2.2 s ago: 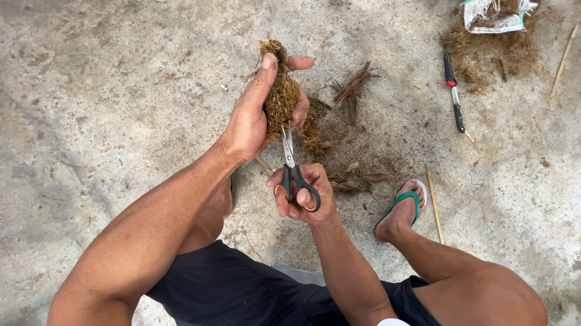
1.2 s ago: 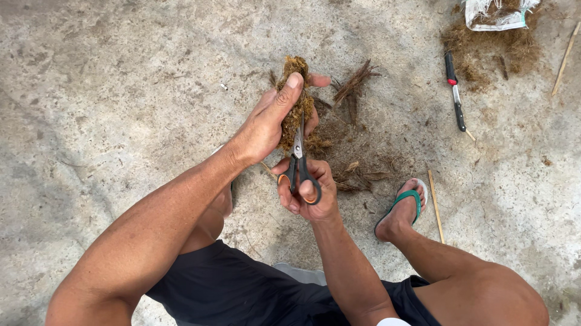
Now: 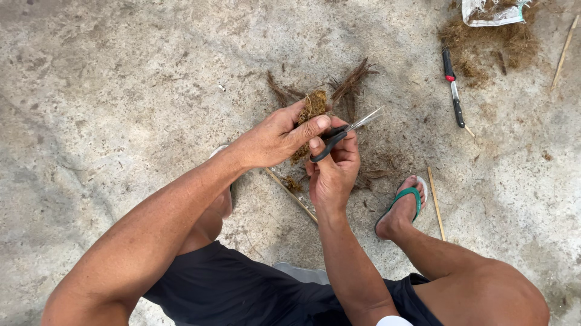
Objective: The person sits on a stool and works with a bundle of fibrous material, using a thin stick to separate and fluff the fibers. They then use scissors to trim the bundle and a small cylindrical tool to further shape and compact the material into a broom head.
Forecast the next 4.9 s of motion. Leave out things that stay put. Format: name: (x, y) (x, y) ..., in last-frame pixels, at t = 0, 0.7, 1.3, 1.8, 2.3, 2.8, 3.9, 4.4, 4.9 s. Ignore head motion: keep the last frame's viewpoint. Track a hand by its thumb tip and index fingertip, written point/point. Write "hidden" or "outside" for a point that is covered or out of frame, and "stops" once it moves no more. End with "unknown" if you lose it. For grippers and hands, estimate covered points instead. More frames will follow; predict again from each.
black and orange scissors: (343, 132) (349, 130) (355, 128) (314, 145) (314, 142) (314, 139) (349, 129) (345, 134) (344, 130)
golden-brown fiber bundle: (310, 120) (308, 127) (304, 124) (298, 122) (300, 126) (301, 125) (309, 144) (308, 135) (302, 128)
left hand: (324, 123)/(325, 122) (312, 132)/(306, 124) (307, 111)/(303, 112) (303, 115)/(302, 106) (307, 122)/(298, 120) (300, 125)/(303, 119) (317, 138)/(312, 135) (314, 127)/(308, 124) (304, 116)/(301, 110)
right hand: (315, 140)/(330, 121) (329, 133)/(341, 117) (330, 136)/(343, 115) (319, 161)/(301, 154) (314, 157)/(301, 149) (314, 154)/(300, 146) (326, 134)/(341, 117) (319, 139)/(338, 122) (322, 135)/(333, 119)

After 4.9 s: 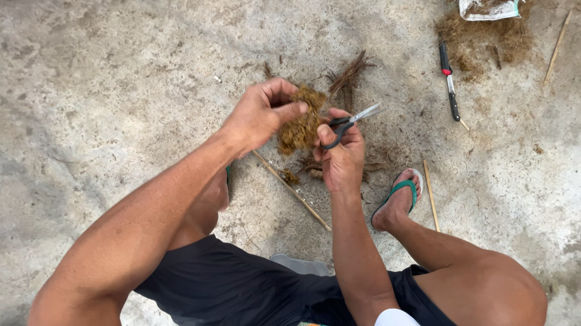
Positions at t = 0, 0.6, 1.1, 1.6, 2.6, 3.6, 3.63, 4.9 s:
black and orange scissors: (347, 124) (280, 200) (279, 208) (285, 213) stops
golden-brown fiber bundle: (300, 121) (276, 107) (279, 107) (279, 106) (263, 67) (261, 72) (261, 72) (286, 91)
thin bamboo stick: (291, 190) (291, 190) (291, 190) (282, 183) (281, 130) (253, 145) (253, 145) (250, 157)
left hand: (304, 109)/(300, 104) (279, 93)/(271, 89) (281, 96)/(273, 92) (281, 94)/(273, 91) (249, 51)/(237, 33) (247, 46)/(257, 37) (248, 46)/(258, 37) (281, 72)/(283, 61)
right hand: (321, 129)/(331, 113) (275, 210)/(280, 202) (286, 214)/(286, 211) (291, 192)/(294, 185) (304, 145)/(302, 137) (289, 151)/(287, 142) (289, 151)/(287, 143) (293, 145)/(293, 133)

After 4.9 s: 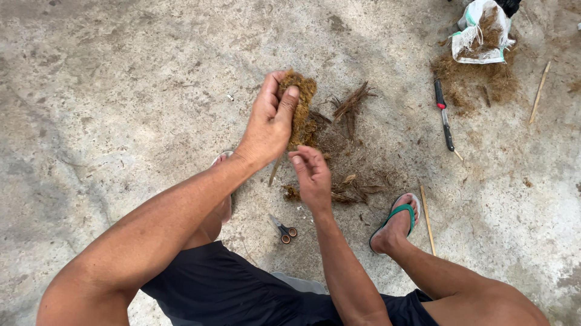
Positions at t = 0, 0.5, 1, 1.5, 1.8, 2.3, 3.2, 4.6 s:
golden-brown fiber bundle: (299, 107) (325, 115) (321, 138) (312, 143) (314, 148) (327, 155) (303, 208) (293, 211)
thin bamboo stick: (282, 145) hidden hidden hidden hidden (308, 150) (286, 144) (285, 150)
left hand: (296, 91)/(297, 82) (321, 110)/(316, 93) (318, 140)/(313, 127) (307, 144)/(305, 133) (306, 143)/(307, 134) (290, 135)/(306, 129) (278, 127)/(289, 128) (275, 128)/(292, 131)
right hand: (297, 159)/(297, 148) (334, 132)/(352, 114) (326, 138)/(336, 121) (311, 151)/(315, 131) (315, 153)/(320, 131) (340, 149)/(348, 131) (309, 207)/(310, 200) (303, 224)/(297, 215)

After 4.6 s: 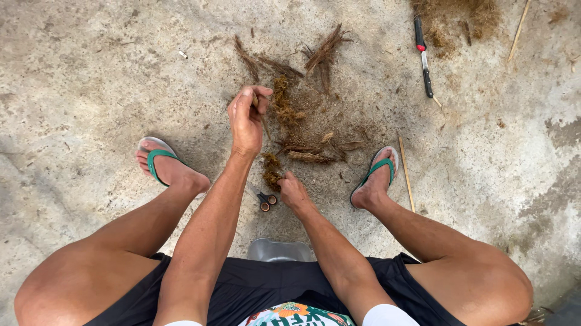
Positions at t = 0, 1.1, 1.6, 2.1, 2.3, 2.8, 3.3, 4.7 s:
golden-brown fiber bundle: (272, 177) (294, 171) (316, 125) (327, 107) (317, 108) (314, 110) (314, 109) (333, 104)
thin bamboo stick: (261, 116) (267, 105) (288, 113) (295, 123) (294, 125) (294, 127) (293, 129) (298, 124)
left hand: (246, 89)/(267, 93) (258, 92)/(284, 97) (288, 102)/(305, 107) (308, 113)/(318, 118) (306, 118)/(311, 108) (308, 122)/(313, 110) (309, 122)/(311, 122) (315, 115)/(323, 112)
right hand: (284, 190)/(278, 180) (293, 172)/(291, 163) (320, 126)/(321, 111) (334, 116)/(339, 104) (319, 121)/(326, 104) (315, 122)/(320, 104) (312, 125)/(320, 105) (328, 119)/(334, 106)

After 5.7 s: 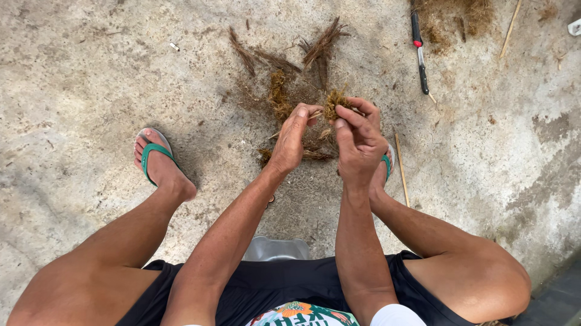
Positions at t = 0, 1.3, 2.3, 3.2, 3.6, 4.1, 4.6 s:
golden-brown fiber bundle: (335, 104) (315, 107) (310, 108) (327, 110) (319, 112) (313, 113) (309, 113)
thin bamboo stick: (301, 121) (294, 127) (293, 128) (293, 127) (293, 128) (291, 129) (293, 121)
left hand: (302, 110)/(325, 112) (310, 123)/(320, 122) (310, 123)/(317, 130) (310, 118)/(321, 117) (303, 129)/(308, 110) (304, 117)/(309, 107) (301, 115)/(308, 100)
right hand: (337, 122)/(338, 110) (322, 122)/(327, 110) (317, 122)/(322, 109) (340, 119)/(338, 104) (329, 120)/(334, 109) (321, 124)/(325, 109) (316, 119)/(319, 105)

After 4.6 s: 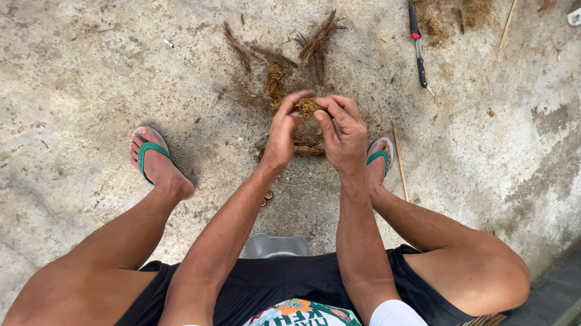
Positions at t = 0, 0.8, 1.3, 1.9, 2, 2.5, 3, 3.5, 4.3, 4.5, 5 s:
left hand: (299, 109)/(307, 94) (313, 108)/(317, 88) (309, 111)/(315, 97) (298, 103)/(306, 91) (298, 103)/(307, 92) (299, 104)/(309, 93) (300, 104)/(304, 90) (302, 109)/(304, 87) (305, 110)/(309, 90) (303, 110)/(301, 94) (299, 112)/(299, 100)
right hand: (315, 113)/(318, 99) (315, 112)/(320, 93) (312, 114)/(319, 99) (305, 114)/(309, 98) (304, 112)/(308, 99) (303, 110)/(309, 101) (302, 111)/(306, 99) (300, 111)/(307, 101) (311, 107)/(315, 101) stops

